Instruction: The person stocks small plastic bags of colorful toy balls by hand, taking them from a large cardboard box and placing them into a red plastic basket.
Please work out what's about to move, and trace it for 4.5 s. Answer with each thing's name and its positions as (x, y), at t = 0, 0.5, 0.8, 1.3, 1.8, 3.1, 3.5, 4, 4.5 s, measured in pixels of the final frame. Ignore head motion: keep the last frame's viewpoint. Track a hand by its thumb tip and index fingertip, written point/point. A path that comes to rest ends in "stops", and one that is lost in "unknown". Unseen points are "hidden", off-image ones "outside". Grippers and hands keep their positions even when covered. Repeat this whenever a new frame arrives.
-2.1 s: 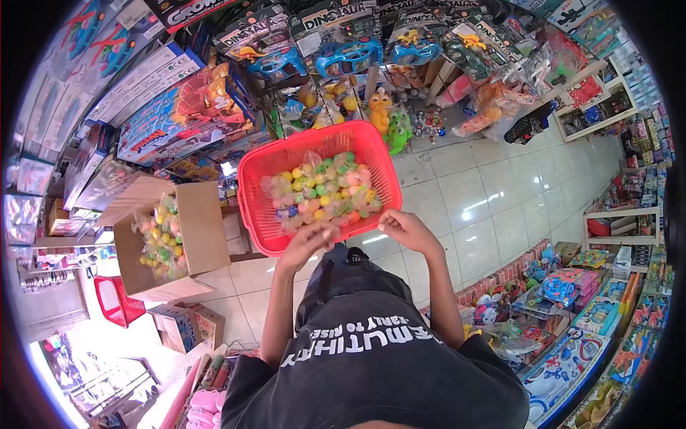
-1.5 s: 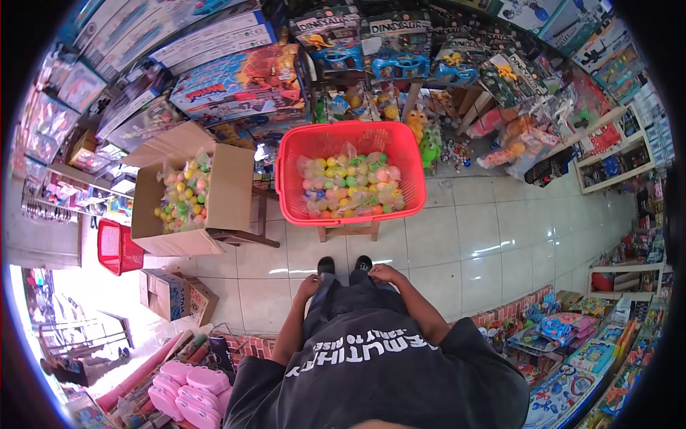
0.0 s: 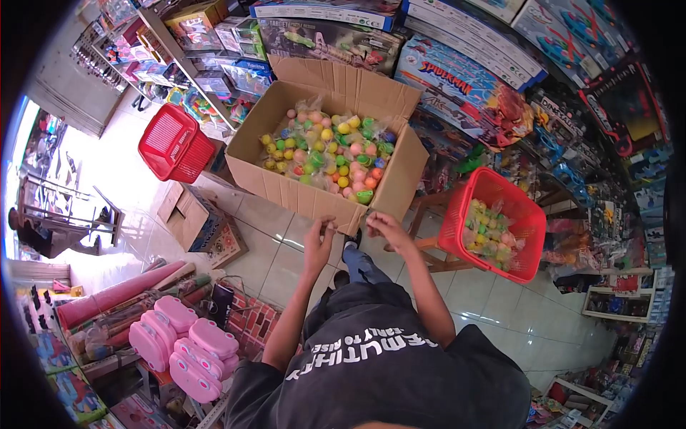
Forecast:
small plastic bag of green and peach balls: hidden hidden hidden hidden hidden (314, 156) (319, 153) (320, 148) (326, 142)
small plastic bag of pink and lime balls: hidden hidden hidden hidden hidden hidden hidden (352, 181) (352, 135)
left hand: (333, 226)/(332, 217) (356, 171)/(351, 163) (358, 185)/(350, 175) (361, 176)/(353, 168) (354, 163)/(350, 162) (325, 150)/(325, 159) (328, 150)/(333, 159) (325, 144)/(335, 152) (328, 136)/(335, 145)
right hand: (370, 221)/(368, 225) (359, 166)/(361, 165) (356, 170)/(362, 175) (357, 172)/(357, 171) (352, 159)/(355, 157) (354, 188)/(353, 180) (353, 194)/(352, 184) (348, 193)/(357, 172) (346, 145)/(363, 128)

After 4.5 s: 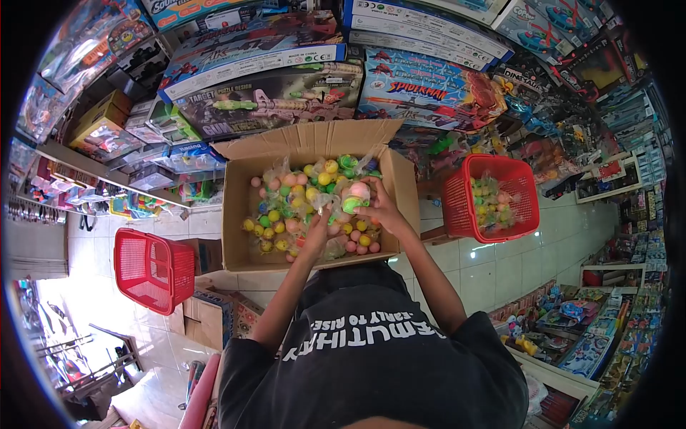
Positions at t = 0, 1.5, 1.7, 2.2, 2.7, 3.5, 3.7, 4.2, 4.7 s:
small plastic bag of green and peach balls: (324, 210) (473, 251) (491, 256) (512, 240) (514, 197) (496, 183) (499, 180) (503, 181) (508, 184)
small plastic bag of pink and lime balls: (355, 197) (498, 265) (515, 268) (532, 248) (532, 199) (499, 196) (500, 196) (505, 199) hidden
left hand: (325, 206)/(332, 206) (482, 247)/(482, 246) (500, 253)/(498, 253) (521, 252)/(514, 245) (523, 203)/(518, 194) (504, 186)/(497, 183) (507, 184)/(499, 180) (505, 186)/(500, 174) (507, 186)/(513, 180)
right hand: (356, 212)/(360, 184) (503, 268)/(504, 265) (519, 271)/(520, 269) (537, 249)/(538, 238) (535, 201)/(534, 194) (502, 197)/(502, 194) (502, 199)/(503, 193) (502, 207)/(504, 196) (505, 208)/(506, 196)

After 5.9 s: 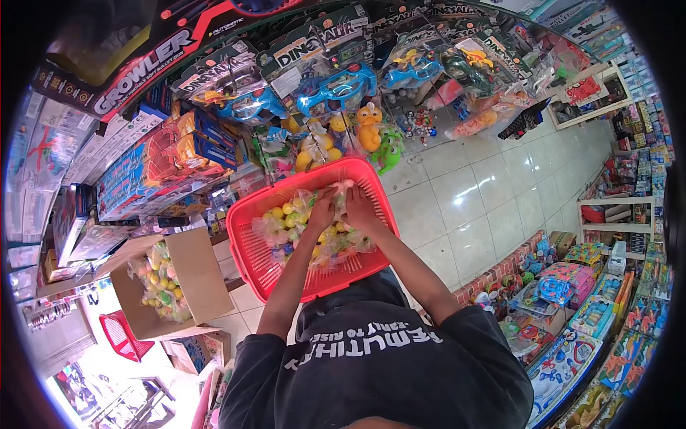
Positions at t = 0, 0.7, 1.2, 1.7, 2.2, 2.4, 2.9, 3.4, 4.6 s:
left hand: (331, 204)/(336, 187) (312, 255)/(322, 249) (328, 308)/(335, 308) (307, 322)/(306, 318) (277, 338)/(278, 335) (257, 348)/(260, 346) (212, 357)/(213, 352) (146, 341)/(141, 334) (147, 313)/(144, 304)
right hand: (346, 218)/(351, 187) (350, 251)/(353, 230) (370, 299)/(365, 303) (358, 319)/(362, 318) (325, 324)/(330, 322) (291, 334)/(296, 331) (231, 347)/(235, 344) (153, 330)/(157, 330) (143, 308)/(139, 305)

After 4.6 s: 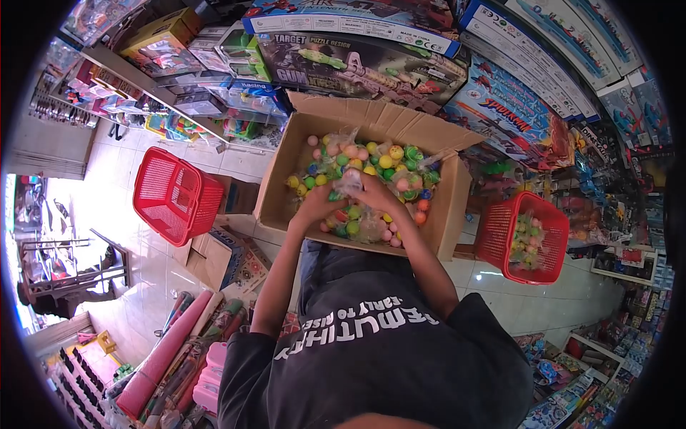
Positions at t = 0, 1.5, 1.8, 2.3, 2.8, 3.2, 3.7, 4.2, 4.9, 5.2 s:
small plastic bag of dark green balls: (343, 188) (328, 195) (349, 205) (404, 234) (468, 290) (497, 312) (531, 285) (526, 244) (531, 231) (530, 229)
small plastic bag of lime yellow balls: hidden (371, 219) (375, 225) (425, 267) (480, 309) (502, 326) (531, 309) (548, 259) (518, 249) (521, 248)
left hand: (346, 204)/(340, 189) (343, 200)/(350, 190) (366, 212)/(377, 201) (415, 244)/(424, 237) (478, 295)/(480, 289) (505, 313)/(507, 312) (539, 283)/(540, 280) (532, 239)/(532, 239) (535, 228)/(533, 229) (535, 230)/(531, 229)
right hand: (352, 195)/(345, 186) (377, 222)/(386, 218) (380, 225)/(385, 216) (433, 281)/(444, 251) (484, 317)/(491, 308) (502, 332)/(506, 331) (535, 313)/(536, 310) (552, 264)/(554, 257) (521, 254)/(520, 251) (522, 263)/(521, 259)

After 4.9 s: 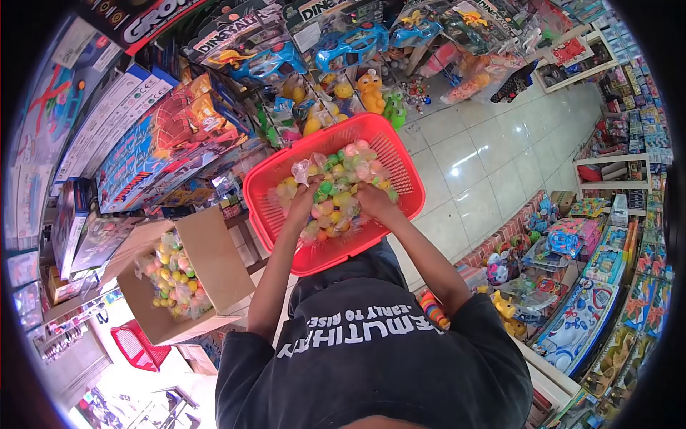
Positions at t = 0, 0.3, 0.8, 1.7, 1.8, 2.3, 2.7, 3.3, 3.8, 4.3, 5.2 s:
small plastic bag of dark green balls: (317, 187) (332, 175) (343, 183) (342, 190) (345, 189) (346, 188) hidden hidden hidden hidden hidden
left hand: (317, 181)/(323, 178) (337, 171)/(338, 170) (350, 198)/(346, 176) (342, 202)/(349, 177) (342, 202)/(350, 177) (347, 204)/(344, 174) (328, 237)/(326, 224) (327, 300)/(326, 294) (296, 313)/(297, 310) (252, 330)/(253, 326) (180, 344)/(186, 340)
right hand: (360, 200)/(358, 197) (364, 212)/(363, 207) (361, 213)/(357, 200) (358, 219)/(352, 208) (360, 221)/(352, 209) (368, 212)/(362, 196) (389, 247)/(384, 247) (357, 289)/(357, 290) (348, 289)/(350, 288) (281, 312)/(284, 310) (178, 335)/(182, 334)

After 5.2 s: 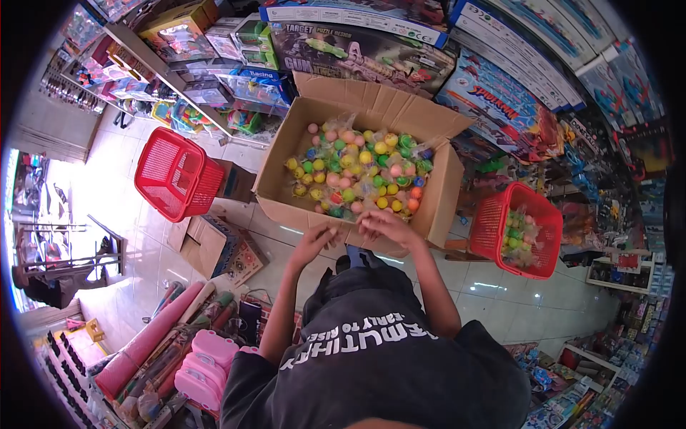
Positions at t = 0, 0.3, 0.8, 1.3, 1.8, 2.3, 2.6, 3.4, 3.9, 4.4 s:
small plastic bag of yellow balls: hidden hidden hidden (357, 174) (325, 152) (312, 151) (306, 153) (363, 196) (441, 258) (486, 283)
small plastic bag of yellow and blue balls: hidden hidden hidden hidden hidden (349, 161) (351, 161) (388, 206) (458, 270) (498, 299)
left hand: (333, 230)/(338, 233) (334, 166)/(338, 165) (343, 168)/(343, 163) (349, 182)/(355, 158) (316, 166)/(319, 160) (307, 158)/(312, 160) (309, 157)/(316, 159) (382, 195)/(387, 189) (458, 270)/(459, 256) (497, 296)/(497, 284)
right hand: (365, 221)/(360, 224) (368, 186)/(366, 173) (367, 183)/(372, 180) (359, 169)/(368, 171) (340, 152)/(340, 143) (347, 166)/(348, 151) (351, 163)/(357, 148) (394, 217)/(400, 207) (458, 277)/(468, 275) (498, 307)/(500, 304)

